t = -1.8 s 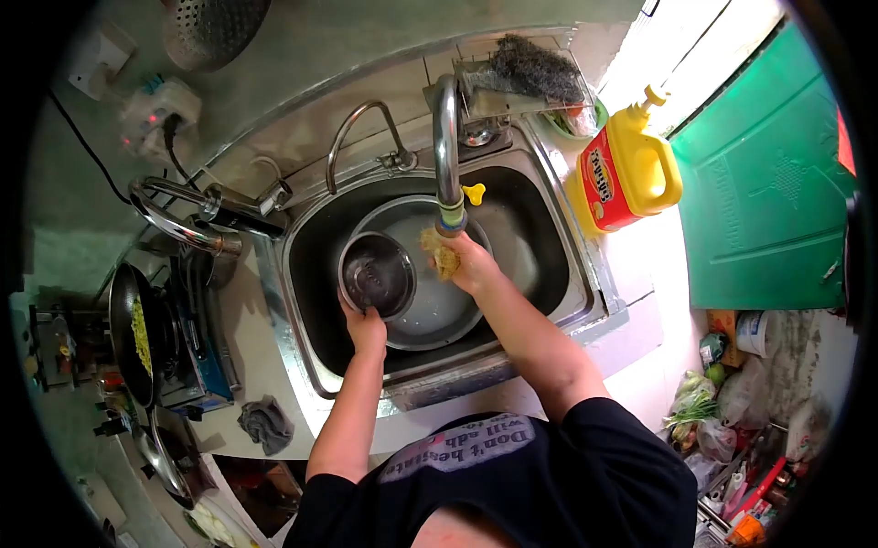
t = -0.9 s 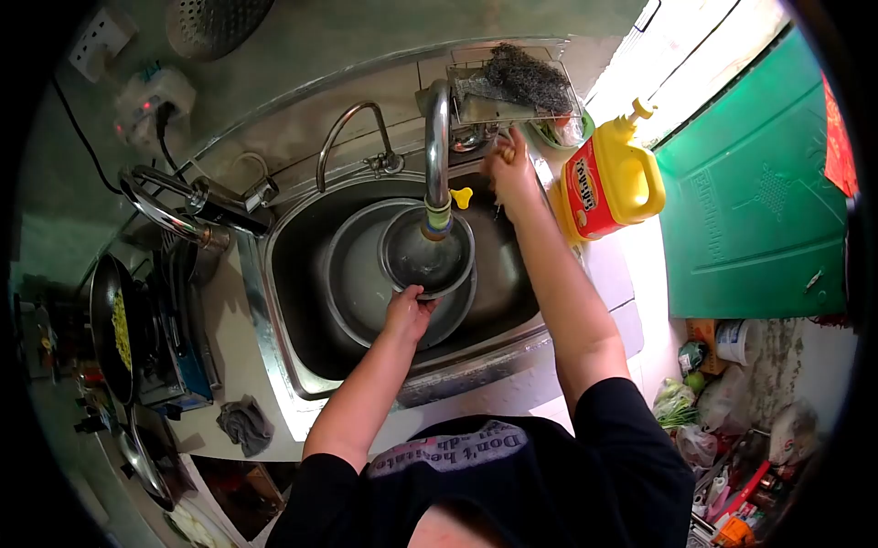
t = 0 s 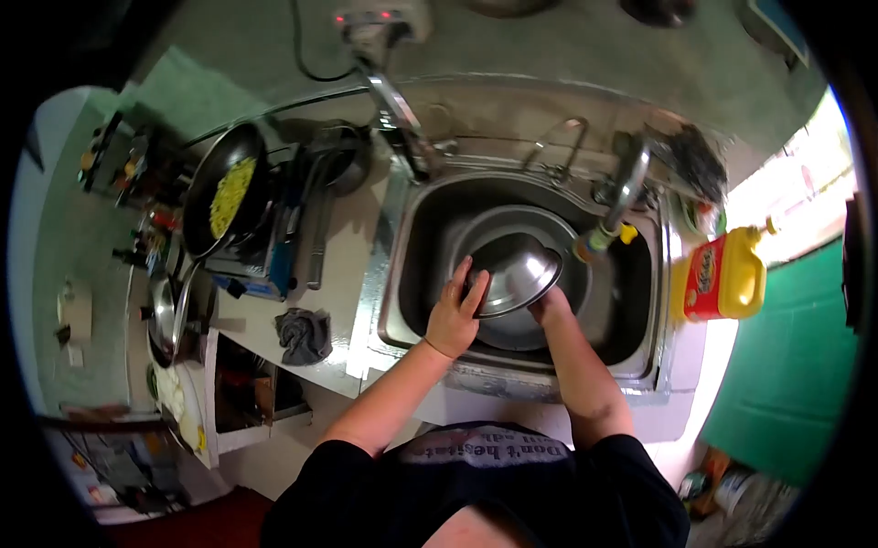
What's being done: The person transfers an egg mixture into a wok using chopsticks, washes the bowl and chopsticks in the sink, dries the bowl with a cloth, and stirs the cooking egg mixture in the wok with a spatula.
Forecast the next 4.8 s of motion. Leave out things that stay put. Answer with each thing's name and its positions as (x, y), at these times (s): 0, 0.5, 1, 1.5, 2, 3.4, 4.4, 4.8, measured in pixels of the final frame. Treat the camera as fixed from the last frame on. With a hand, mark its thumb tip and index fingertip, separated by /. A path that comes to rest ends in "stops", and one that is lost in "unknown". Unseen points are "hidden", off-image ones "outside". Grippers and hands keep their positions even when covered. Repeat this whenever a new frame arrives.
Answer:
small steel bowl: (512, 275) (378, 267) (347, 271) stops
yellow dishcloth: (586, 254) (544, 277) (548, 287) (666, 180) (657, 167) hidden hidden hidden
slotted metal spatula with black handle: (300, 199) (300, 199) (300, 199) (300, 199) (300, 199) (192, 185) (184, 202) (217, 190)
left hand: (470, 303)/(483, 269) (366, 296)/(365, 287) (340, 297)/(345, 294) (349, 305)/(348, 300) (322, 387)/(326, 383) (300, 433)/(303, 435) (299, 412)/(301, 413) (296, 416)/(298, 418)
right hand: (536, 268)/(528, 265) (557, 251)/(543, 258) (552, 280)/(552, 278) (683, 193)/(691, 175) (543, 326)/(545, 311) (179, 219)/(181, 191) (158, 197)/(164, 181) (208, 197)/(213, 180)

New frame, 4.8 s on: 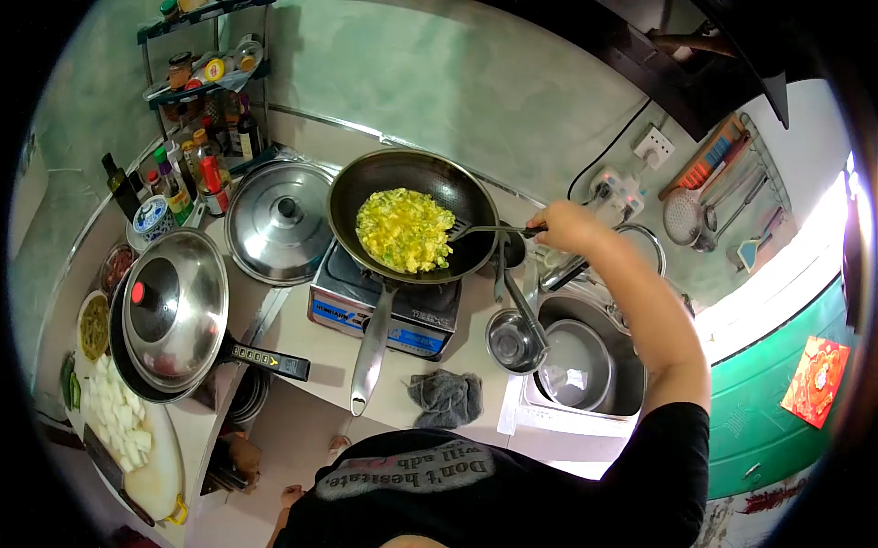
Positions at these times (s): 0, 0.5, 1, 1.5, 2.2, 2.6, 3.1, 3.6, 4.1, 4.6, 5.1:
slotted metal spatula with black handle: (494, 229) (466, 229) (470, 223) (467, 241) (502, 222) (489, 222) (483, 222) (523, 222) (528, 226) (508, 241) (454, 243)
right hand: (538, 243)/(531, 227) (492, 253)/(493, 236) (500, 256)/(501, 238) (504, 262)/(500, 257) (541, 243)/(534, 239) (531, 260)/(528, 239) (525, 263)/(521, 242) (579, 237)/(574, 219) (586, 233)/(581, 217) (561, 231)/(553, 222) (491, 261)/(490, 245)

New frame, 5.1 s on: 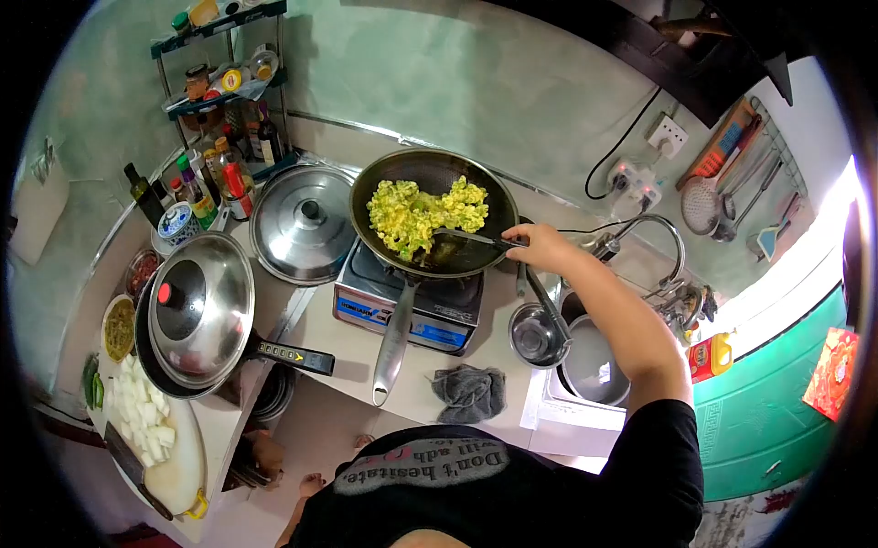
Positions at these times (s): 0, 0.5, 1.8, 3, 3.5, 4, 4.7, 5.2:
slotted metal spatula with black handle: (473, 237) (477, 246) (526, 238) (463, 253) (443, 215) (463, 217) stops
right hand: (510, 254)/(509, 239) (510, 267)/(507, 261) (582, 274)/(574, 250) (520, 258)/(515, 251) (480, 246)/(482, 251) (501, 253)/(500, 229) (513, 261)/(508, 230) (502, 244)/(500, 227)

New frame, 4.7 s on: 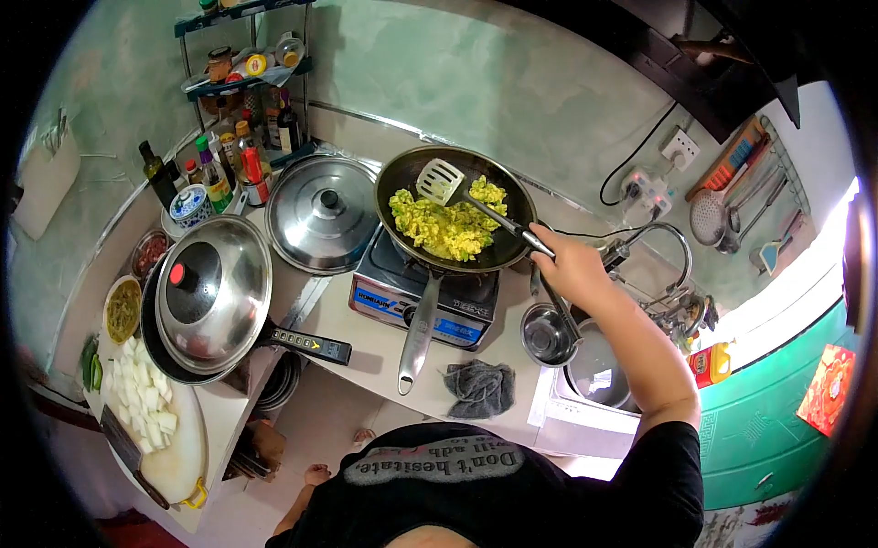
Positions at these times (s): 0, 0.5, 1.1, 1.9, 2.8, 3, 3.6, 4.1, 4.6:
slotted metal spatula with black handle: (486, 210) (484, 212) (528, 208) (514, 216) (487, 206) (491, 217) (514, 232) (501, 251) (519, 224)
right hand: (539, 257)/(535, 228) (526, 242)/(524, 226) (572, 241)/(568, 224) (560, 251)/(555, 232) (529, 237)/(524, 223) (529, 245)/(527, 233) (555, 258)/(551, 242) (551, 272)/(544, 259) (553, 249)/(549, 237)

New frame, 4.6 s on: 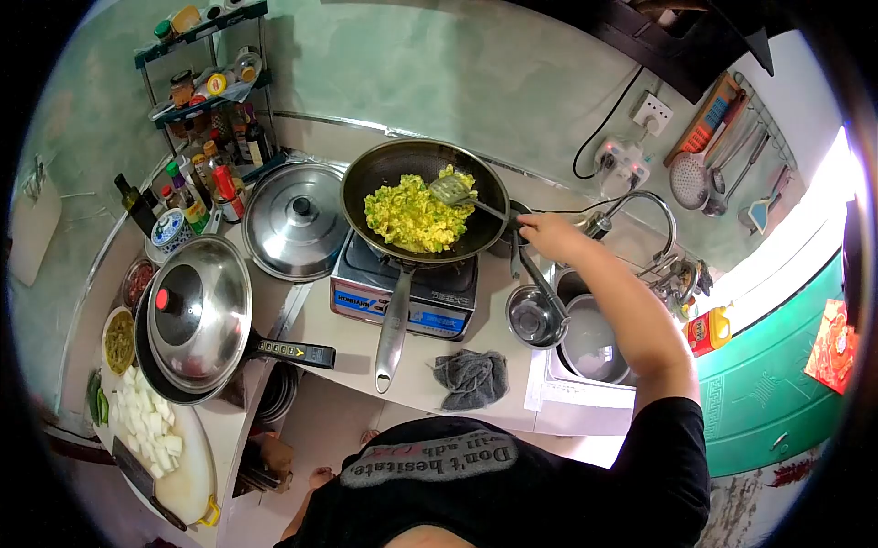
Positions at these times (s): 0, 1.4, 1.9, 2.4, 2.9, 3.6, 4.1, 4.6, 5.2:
slotted metal spatula with black handle: (487, 208) (455, 196) (436, 221) (471, 209) (508, 224) (472, 240) (448, 244) (462, 207) (474, 208)
right hand: (524, 229)/(520, 218) (496, 222)/(492, 208) (496, 246)/(488, 232) (533, 234)/(525, 220) (564, 243)/(555, 228) (530, 253)/(522, 240) (511, 261)/(502, 246) (507, 226)/(502, 213) (511, 230)/(509, 220)

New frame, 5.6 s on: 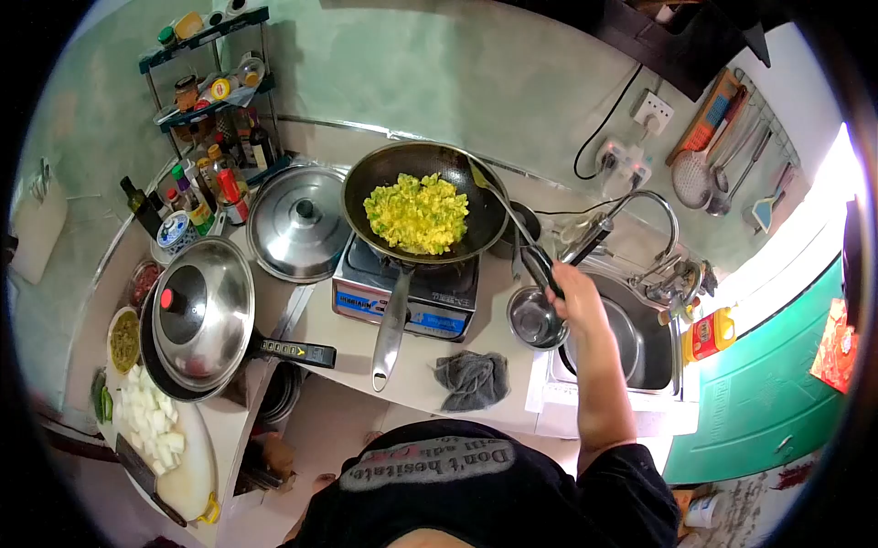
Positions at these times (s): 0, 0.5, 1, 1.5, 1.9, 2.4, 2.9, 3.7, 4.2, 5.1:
slotted metal spatula with black handle: (512, 216) (537, 258) (524, 259) (518, 260) (514, 261) (509, 263) (502, 259) (500, 259) (498, 264) (498, 234)
right hand: (557, 267)/(545, 267) (557, 331)/(549, 321) (552, 326)/(541, 321) (546, 327)/(541, 317) (545, 326)/(542, 316) (539, 327)/(537, 316) (536, 329)/(533, 317) (535, 329)/(531, 319) (532, 328)/(527, 318) (536, 267)/(541, 249)

